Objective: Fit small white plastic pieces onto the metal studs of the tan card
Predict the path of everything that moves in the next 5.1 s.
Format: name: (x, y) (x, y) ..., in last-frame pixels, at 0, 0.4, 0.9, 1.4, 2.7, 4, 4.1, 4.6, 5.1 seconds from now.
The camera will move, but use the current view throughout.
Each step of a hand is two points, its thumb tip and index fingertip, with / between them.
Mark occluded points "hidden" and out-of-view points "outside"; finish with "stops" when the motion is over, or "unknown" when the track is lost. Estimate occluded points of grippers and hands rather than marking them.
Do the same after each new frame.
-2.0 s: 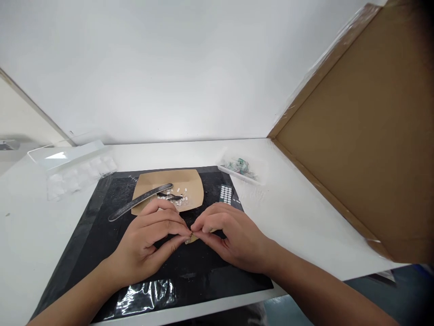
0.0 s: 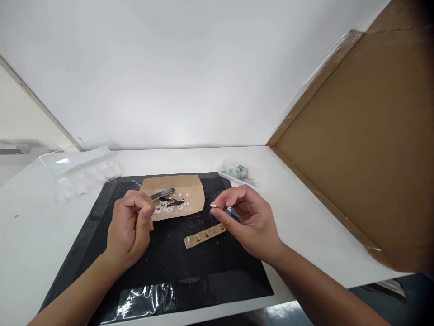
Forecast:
small metal stud: (213, 206) (220, 197) (220, 201) (214, 226) (214, 231) stops
left hand: (150, 202)/(148, 217) (145, 200)/(147, 211) (159, 204)/(152, 225) (143, 197)/(148, 214) (160, 201)/(165, 196) (193, 242)/(198, 226) (193, 242)/(197, 229) (193, 242)/(195, 233) (193, 242)/(194, 235)
right hand: (215, 211)/(231, 209) (221, 201)/(225, 196) (217, 204)/(212, 197) (215, 224)/(217, 221) (215, 231)/(216, 232) (221, 227)/(218, 231) (221, 228)/(218, 232) (225, 228)/(223, 224) (227, 223)/(217, 210)

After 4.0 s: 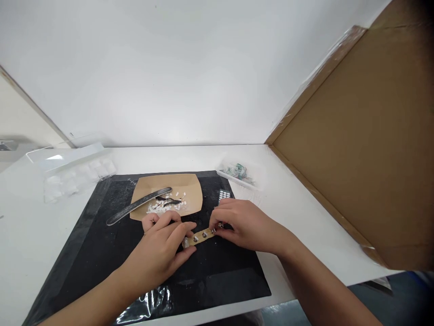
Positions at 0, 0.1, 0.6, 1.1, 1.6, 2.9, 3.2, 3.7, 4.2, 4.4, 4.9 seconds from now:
small metal stud: (220, 225) (220, 226) (221, 226) (219, 222) (212, 222) (198, 241) (198, 245) (196, 255) (193, 253) stops
left hand: (191, 242)/(196, 226) (191, 243)/(194, 230) (190, 243)/(192, 234) (190, 243)/(192, 236) (195, 243)/(194, 236) (192, 242)/(198, 242) (192, 247)/(199, 249) (190, 260)/(195, 264) (186, 255)/(190, 261) (185, 252)/(190, 258) (184, 252)/(189, 257)
right hand: (218, 227)/(215, 232) (219, 228)/(216, 233) (223, 229)/(220, 225) (225, 223)/(215, 210) (213, 224)/(213, 207) (205, 245)/(200, 235) (206, 248)/(200, 238) (203, 258)/(199, 248) (202, 254)/(214, 255) (200, 252)/(214, 254) (200, 249)/(220, 257)

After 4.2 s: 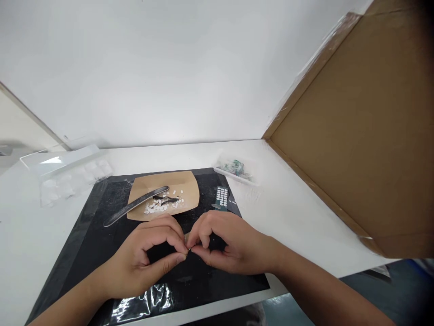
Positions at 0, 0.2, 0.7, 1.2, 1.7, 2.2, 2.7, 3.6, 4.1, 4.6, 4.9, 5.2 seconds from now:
small metal stud: (189, 250) (188, 249) (188, 248) (193, 241) (197, 232) (213, 203) (219, 219) stops
left hand: (183, 253)/(187, 259) (181, 250)/(186, 255) (181, 250)/(186, 255) (178, 238)/(180, 244) (171, 234)/(173, 239) (157, 222)/(160, 234) (164, 228)/(160, 249) (172, 227)/(167, 228) (150, 200)/(156, 204) (152, 200)/(157, 192) (153, 200)/(151, 200) (150, 197)/(154, 189)
right hand: (198, 251)/(210, 252) (197, 249)/(210, 250) (196, 246)/(216, 253) (203, 238)/(217, 248) (205, 231)/(221, 234) (219, 206)/(205, 201) (221, 218)/(222, 221) (220, 219)/(218, 222) (220, 227)/(221, 225) (222, 224)/(219, 223) stops

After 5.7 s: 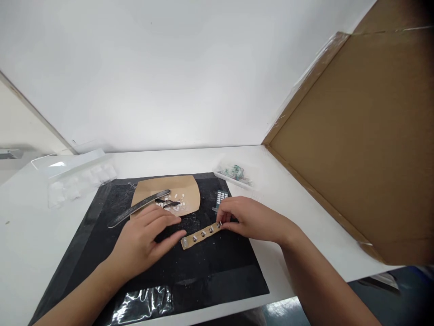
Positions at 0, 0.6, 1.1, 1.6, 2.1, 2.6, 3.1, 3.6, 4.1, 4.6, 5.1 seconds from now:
clear sheet of white pieces: (221, 198) (221, 198) (221, 198) (221, 198) (221, 202) (221, 204) (225, 201) (213, 221) (196, 249) (190, 246) (187, 239)
left hand: (180, 231)/(181, 222) (192, 242)/(192, 232) (191, 242)/(189, 234) (191, 247)/(193, 234) (188, 243)/(190, 233) (188, 244)/(188, 232) (188, 252)/(188, 235) (188, 250)/(191, 235) (191, 254)/(203, 241) (186, 244)/(192, 236) (181, 241)/(187, 235)
right hand: (225, 225)/(220, 226) (223, 226)/(221, 230) (224, 224)/(220, 223) (246, 193)/(231, 193) (224, 216)/(219, 196) (221, 219)/(217, 200) (223, 206)/(220, 198) (207, 234)/(210, 201) (196, 279)/(207, 233) (199, 257)/(199, 233) (196, 241)/(197, 232)

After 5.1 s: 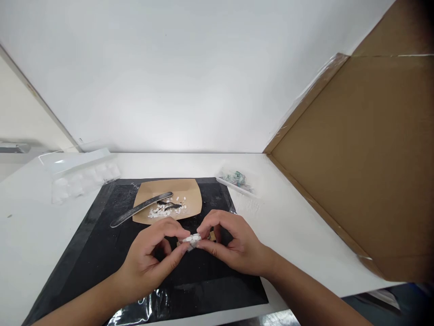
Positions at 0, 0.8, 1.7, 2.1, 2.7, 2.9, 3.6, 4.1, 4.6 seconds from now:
clear sheet of white pieces: (193, 241) (194, 250) (195, 265) (198, 264) (196, 262) (205, 236) (222, 205) stops
small white plastic piece: hidden hidden hidden hidden (194, 251) (189, 241) (187, 234) (194, 243) (194, 244)
left hand: (183, 244)/(190, 238) (184, 247)/(194, 246) (186, 266)/(198, 253) (188, 259)/(199, 255) (186, 254)/(195, 255) (182, 244)/(190, 243) (182, 236)/(186, 235) (189, 246)/(194, 242) (189, 246)/(194, 243)
right hand: (198, 245)/(200, 236) (198, 247)/(198, 243) (205, 256)/(196, 252) (202, 257)/(200, 253) (201, 257)/(199, 252) (212, 231)/(211, 230) (223, 207)/(222, 206) (197, 252)/(196, 244) (197, 250)/(196, 246)

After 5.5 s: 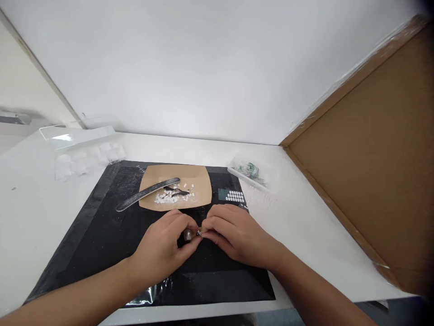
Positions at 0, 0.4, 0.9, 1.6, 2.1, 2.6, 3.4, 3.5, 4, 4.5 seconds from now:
right hand: (206, 231)/(206, 233) (205, 230)/(204, 231) (204, 229)/(205, 231) (205, 229)/(205, 231) (204, 229)/(204, 232) (206, 230)/(205, 236) (199, 256)/(203, 234) (203, 252)/(205, 232) (244, 187)/(238, 190) (229, 198)/(225, 197)

